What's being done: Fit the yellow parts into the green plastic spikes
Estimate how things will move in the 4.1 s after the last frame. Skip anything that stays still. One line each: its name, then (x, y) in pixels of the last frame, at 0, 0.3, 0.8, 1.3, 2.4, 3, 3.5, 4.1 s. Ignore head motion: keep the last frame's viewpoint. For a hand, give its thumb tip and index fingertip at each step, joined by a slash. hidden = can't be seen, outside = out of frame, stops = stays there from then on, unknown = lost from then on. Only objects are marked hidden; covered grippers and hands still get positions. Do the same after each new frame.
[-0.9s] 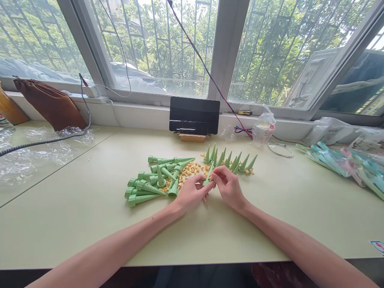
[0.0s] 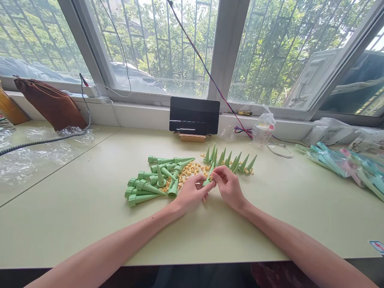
left hand: (215, 183)/(211, 185) (215, 184)/(211, 185) (216, 184)/(212, 186) (216, 183)/(212, 186) (216, 186)/(210, 186) (215, 181)/(213, 179) (214, 180)/(211, 177) (215, 183)/(211, 180)

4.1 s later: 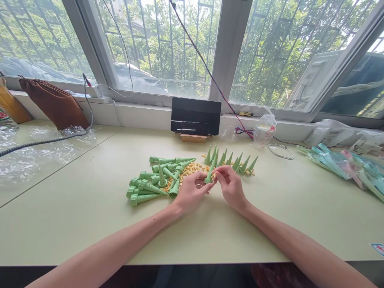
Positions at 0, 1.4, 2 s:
left hand: (216, 183)/(212, 181) (208, 180)/(203, 181) (211, 178)/(206, 167)

